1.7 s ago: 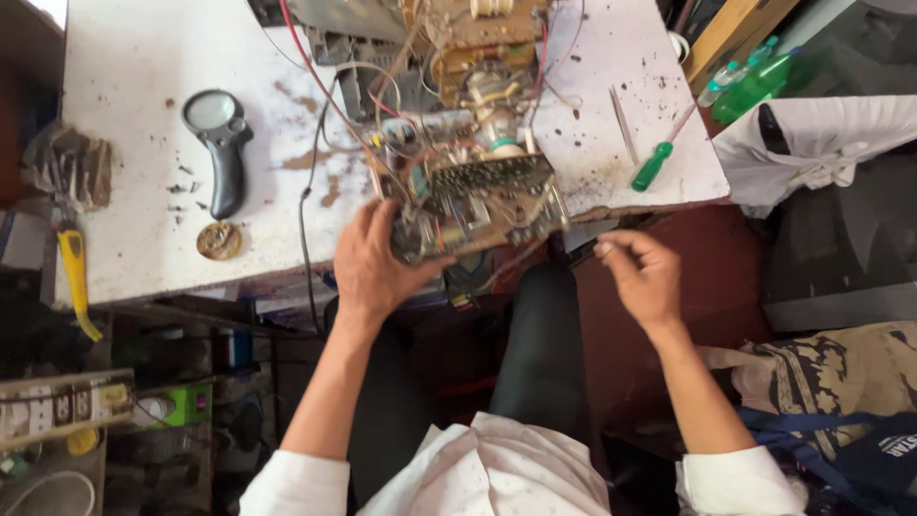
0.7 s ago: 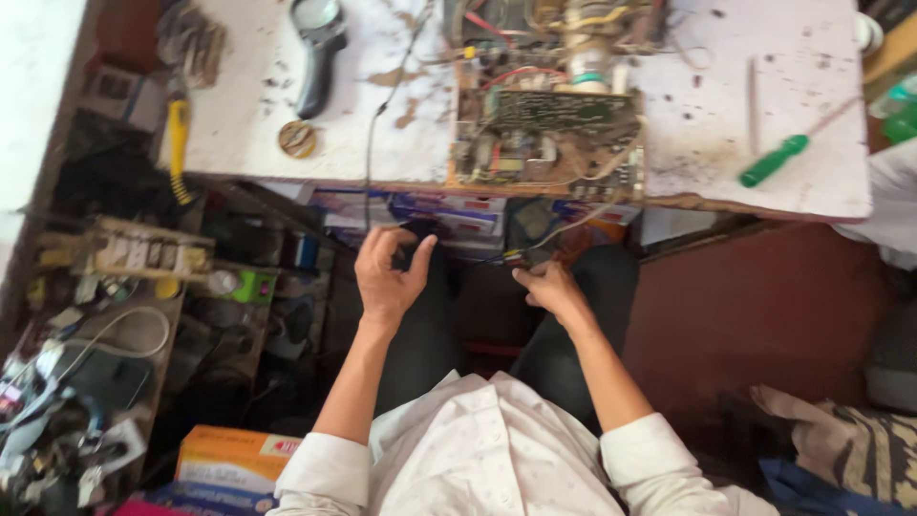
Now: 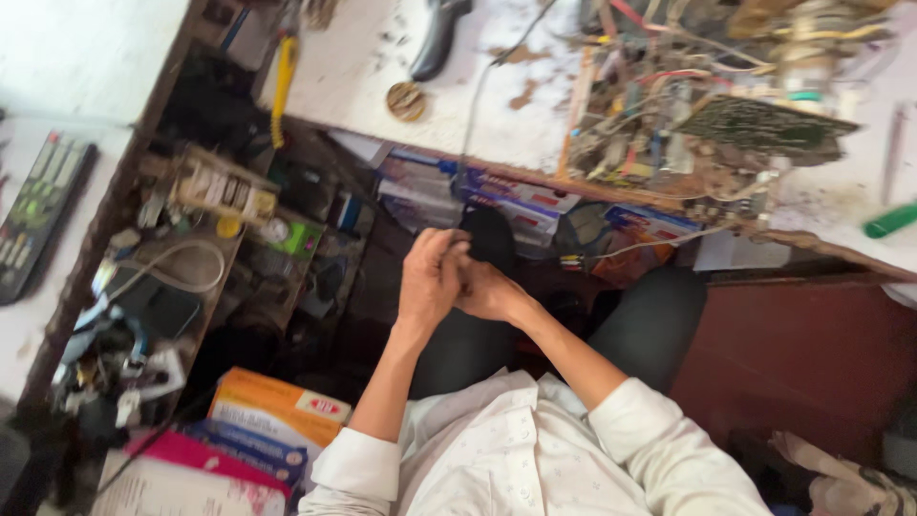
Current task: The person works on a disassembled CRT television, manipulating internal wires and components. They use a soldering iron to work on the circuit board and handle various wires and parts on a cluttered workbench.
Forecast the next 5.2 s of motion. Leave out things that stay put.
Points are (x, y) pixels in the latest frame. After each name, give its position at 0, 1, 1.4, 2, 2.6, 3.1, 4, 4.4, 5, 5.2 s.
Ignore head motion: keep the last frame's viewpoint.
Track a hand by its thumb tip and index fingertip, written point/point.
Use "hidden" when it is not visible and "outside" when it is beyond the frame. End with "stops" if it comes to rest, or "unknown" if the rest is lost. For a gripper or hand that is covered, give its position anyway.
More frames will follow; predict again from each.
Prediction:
black power cord: (461, 179) (460, 307) (521, 290) (448, 228) (412, 174) (400, 178) (422, 166) (423, 163) (432, 156) (433, 155)
left hand: (456, 245)/(458, 237) (420, 283)/(455, 298) (400, 292)/(407, 293) (276, 323)/(299, 305) (365, 306)/(374, 299) (314, 279)/(309, 265) (274, 213)/(275, 209) stops
right hand: (452, 290)/(454, 265) (501, 283)/(483, 294) (600, 255)/(585, 288) (483, 225)/(477, 228) (399, 274)/(394, 261) (325, 252)/(323, 251) (280, 199)/(280, 192) (270, 192)/(269, 186) (259, 185)/(262, 182) (264, 184)/(267, 188)

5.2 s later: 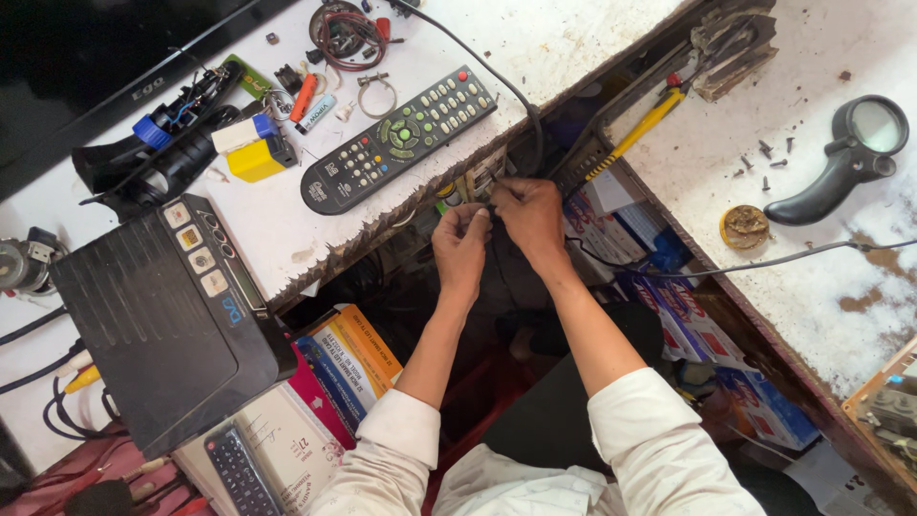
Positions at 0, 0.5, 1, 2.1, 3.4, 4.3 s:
black power cord: (666, 275) (667, 278) (665, 282) (668, 281) (719, 270) (719, 270)
left hand: (483, 211)/(485, 208) (490, 211)/(488, 200) (496, 211)/(497, 209) (492, 196)/(485, 198) (624, 423)/(629, 352) (628, 386)/(647, 339)
right hand: (497, 187)/(493, 189) (502, 173)/(496, 176) (504, 171)/(499, 175) (517, 213)/(514, 210) outside unknown

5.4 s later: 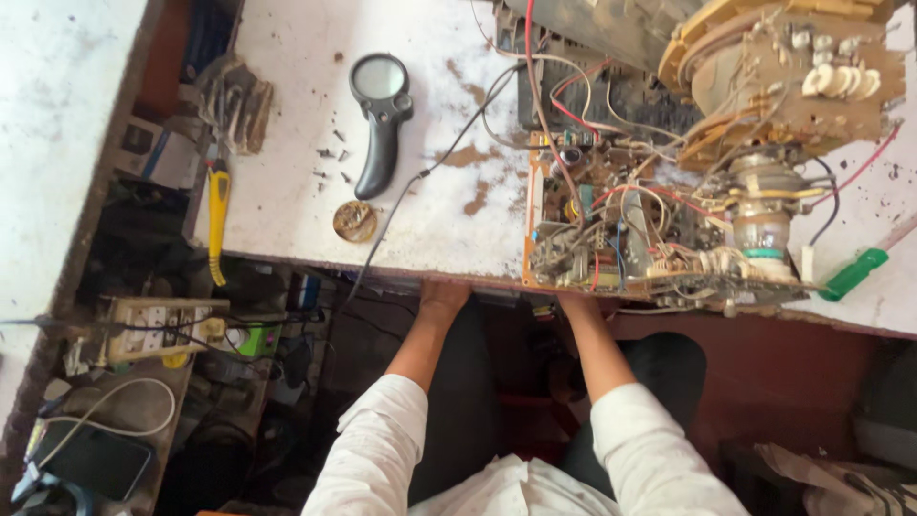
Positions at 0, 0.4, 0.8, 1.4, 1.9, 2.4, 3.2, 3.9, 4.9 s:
left hand: (469, 265)/(466, 242) (454, 255)/(447, 228) (439, 256)/(434, 235) (479, 349)/(430, 309) (494, 334)/(434, 306) (489, 345)/(452, 316) (445, 322)/(439, 308) (419, 311)/(437, 307) (375, 248)/(360, 261)
right hand: (544, 251)/(558, 235) (521, 245)/(539, 227) (512, 239)/(536, 215) (637, 386)/(641, 372) (645, 375)/(677, 360) (623, 370)/(630, 355) (641, 377)/(659, 354) (652, 364)/(669, 342) (653, 365)/(699, 346)

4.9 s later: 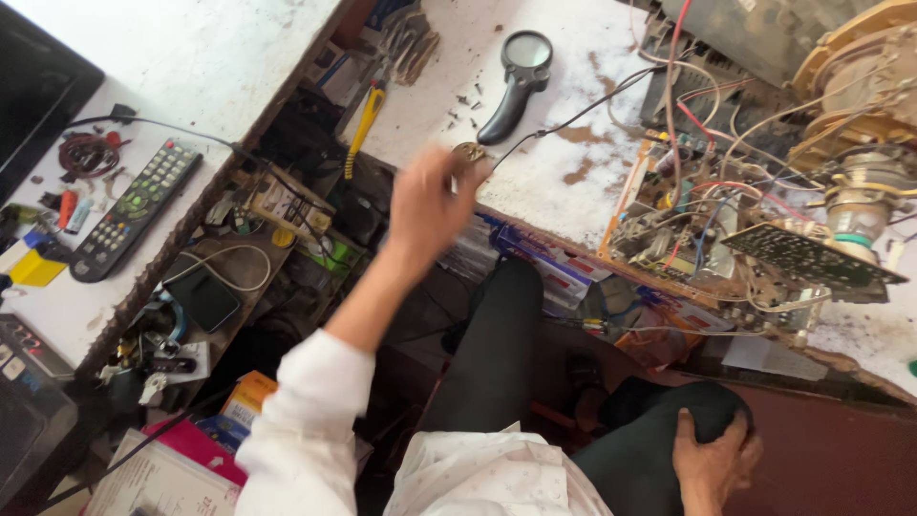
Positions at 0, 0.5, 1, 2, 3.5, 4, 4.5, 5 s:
yellow soldering iron: (367, 118) (367, 118) (367, 118) (367, 118) (367, 118) (367, 118) (372, 128) (331, 178)
left hand: (484, 178)/(469, 186) (530, 335)/(486, 285) (539, 359)/(538, 307) (489, 310)/(489, 303) (292, 225)/(253, 225) (334, 200)/(322, 193) (368, 157)/(357, 158) (347, 199)/(325, 191)
right hand: (684, 414)/(739, 415) (655, 401)/(730, 406) (627, 417)/(638, 408) (650, 435)/(654, 428) (659, 408)/(665, 403) (658, 414)/(663, 406) (600, 412)/(606, 400) (512, 327)/(510, 315)

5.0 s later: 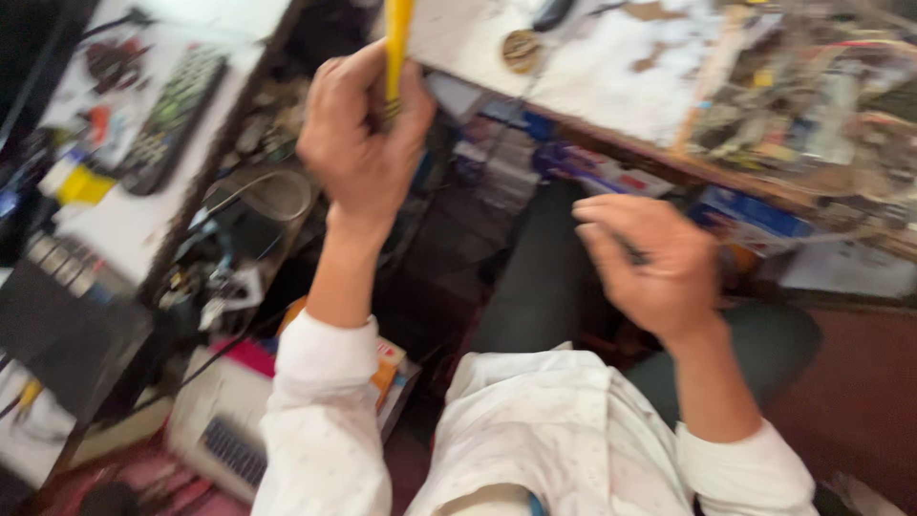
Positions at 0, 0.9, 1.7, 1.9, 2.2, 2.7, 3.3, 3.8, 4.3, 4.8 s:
yellow soldering iron: (397, 32) (426, 142) (470, 157) (496, 183) (596, 292) (767, 410) (833, 456) (852, 462) (894, 469) outside
left hand: (414, 62)/(390, 47) (449, 155)/(439, 142) (470, 169)/(465, 178) (459, 159)/(450, 163) (474, 119)/(470, 111) (811, 45)/(822, 52) (854, 63)/(849, 59) (798, 76)/(818, 74) (789, 127)/(797, 117) (800, 153)/(806, 127)
right hand: (591, 227)/(591, 212) (521, 161)/(519, 140) (494, 176)/(485, 179) (523, 195)/(510, 191) (635, 314)/(606, 281) (815, 494)/(793, 434) outside/(861, 496) outside/(882, 494) outside outside

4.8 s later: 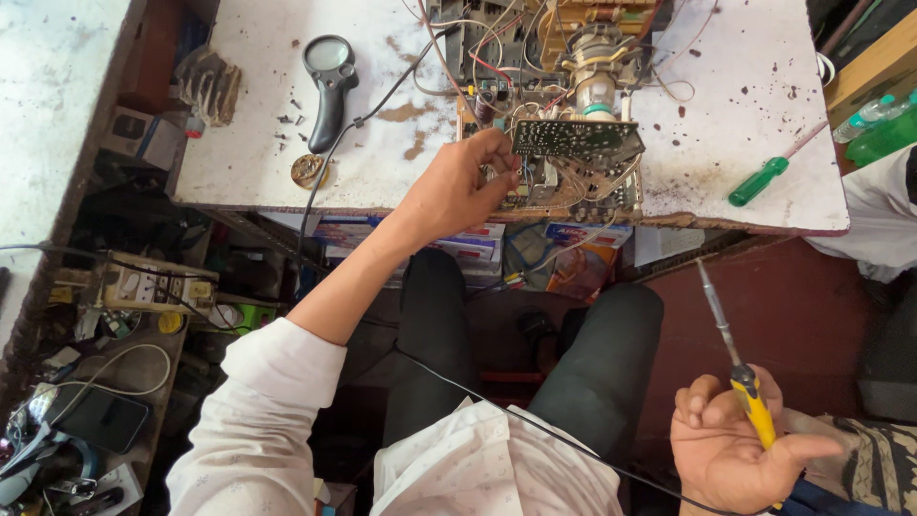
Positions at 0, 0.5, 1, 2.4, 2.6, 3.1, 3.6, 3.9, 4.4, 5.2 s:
yellow soldering iron: (748, 390) (740, 397) (724, 390) (592, 314) (590, 312) (589, 311) stops
left hand: (512, 182)/(507, 163) (513, 193)/(514, 181) (511, 192)/(512, 182) (507, 188)/(499, 185) stops
right hand: (835, 454)/(743, 391) (827, 450)/(731, 394) (815, 441)/(722, 385) (580, 310)/(586, 292) (578, 306)/(584, 289) (578, 303)/(585, 286) (585, 297)/(591, 281) stops

